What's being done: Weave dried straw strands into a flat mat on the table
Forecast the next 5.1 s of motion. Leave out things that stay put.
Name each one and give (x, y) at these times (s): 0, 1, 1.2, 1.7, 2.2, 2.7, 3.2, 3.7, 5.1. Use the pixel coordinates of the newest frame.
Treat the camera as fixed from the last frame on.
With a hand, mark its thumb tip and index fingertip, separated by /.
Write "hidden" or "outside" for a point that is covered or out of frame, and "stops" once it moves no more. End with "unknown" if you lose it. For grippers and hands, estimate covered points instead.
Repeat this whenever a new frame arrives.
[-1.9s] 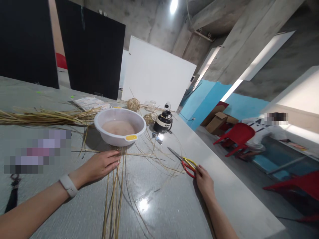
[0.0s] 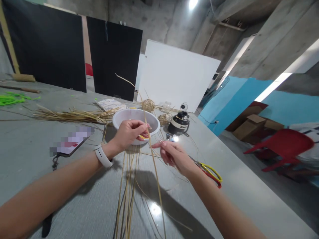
long dried straw strand: (152, 153) (196, 172) (196, 171) (193, 160) (190, 157) (189, 159) (187, 160) (179, 173) (165, 164)
bunch of dried straw strands: (128, 189) (128, 189) (127, 195) (128, 195) (128, 193) (128, 195) (128, 196) (127, 192) (127, 188)
left hand: (152, 125)/(149, 130) (127, 172)/(138, 168) (129, 179)/(135, 180) (127, 200)/(129, 206) (126, 210)/(142, 194) outside/(134, 208) outside/(142, 209) outside/(143, 192) (125, 186)/(137, 180)
right hand: (160, 141)/(151, 149) (194, 153)/(191, 158) (198, 152)/(195, 155) (197, 150)/(193, 152) (190, 150)/(188, 152) (189, 152)/(186, 154) (187, 152)/(186, 154) (182, 158)/(180, 160) (176, 156)/(175, 158)

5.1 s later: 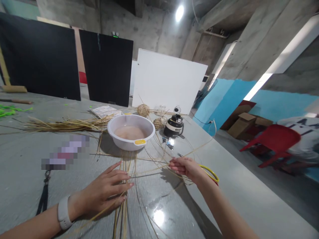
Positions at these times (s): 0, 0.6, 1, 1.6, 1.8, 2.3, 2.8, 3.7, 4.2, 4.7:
long dried straw strand: (162, 168) (158, 172) (156, 174) (152, 168) (146, 167) (134, 166) (134, 169) (130, 168) stops
left hand: (122, 194)/(134, 186) (120, 180)/(126, 175) (118, 176)/(120, 178) (102, 156)/(102, 160) (102, 156)/(103, 160) (104, 160)/(104, 164) (95, 151)/(97, 154) (100, 147)/(106, 138) unknown

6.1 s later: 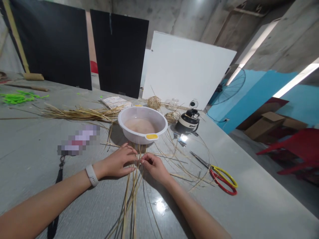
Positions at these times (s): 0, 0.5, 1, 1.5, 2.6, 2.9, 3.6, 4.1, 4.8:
left hand: (133, 168)/(138, 163) (135, 167)/(141, 166) (134, 164)/(140, 162) (135, 163)/(139, 163) (137, 161)/(144, 154) (136, 160)/(144, 147) (137, 162)/(146, 148) (124, 145)/(136, 141) (132, 156)/(136, 160)

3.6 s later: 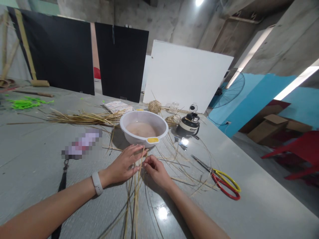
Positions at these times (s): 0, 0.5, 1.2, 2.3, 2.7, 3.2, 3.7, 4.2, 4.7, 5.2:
left hand: (139, 165)/(148, 152) (126, 149)/(138, 144) (133, 159)/(137, 164) (136, 171)/(140, 172) (135, 166)/(140, 163) (136, 159)/(131, 166) stops
right hand: (143, 163)/(145, 165) (142, 166)/(145, 167) (141, 168)/(140, 170) (136, 176)/(133, 167) (143, 168)/(139, 161) (151, 164)/(147, 164) (145, 174)/(144, 173) (150, 172)/(145, 170) (150, 179)/(142, 174) (151, 179)/(147, 178)

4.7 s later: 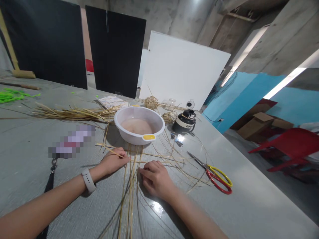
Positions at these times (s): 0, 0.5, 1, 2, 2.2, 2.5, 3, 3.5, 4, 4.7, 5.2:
right hand: (146, 177)/(138, 172) (147, 177)/(142, 175) (143, 171)/(141, 159) (142, 168)/(139, 161) (144, 167)/(141, 160) (147, 167)/(142, 161) (138, 170)/(132, 157) (137, 167)/(131, 161) (139, 164)/(132, 162) (142, 167)/(135, 164) (138, 164)/(134, 159)

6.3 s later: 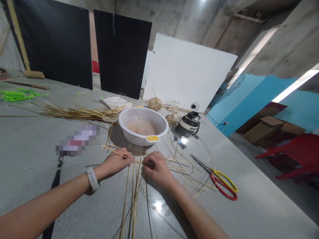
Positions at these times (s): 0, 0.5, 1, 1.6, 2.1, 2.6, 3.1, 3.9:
bunch of dried straw strands: (134, 189) (135, 189) (135, 189) (135, 190) (130, 191) (132, 192) (131, 195) (125, 208)
left hand: (135, 157)/(128, 164) (135, 157)/(129, 164) (132, 163)/(131, 166) (130, 180)/(133, 181) (122, 184)/(122, 185) (132, 170)/(138, 168) (123, 191)/(125, 195) (121, 225)/(124, 227)
right hand: (146, 167)/(146, 165) (139, 165)/(137, 162) (139, 164)/(137, 164) (140, 163)/(139, 163) stops

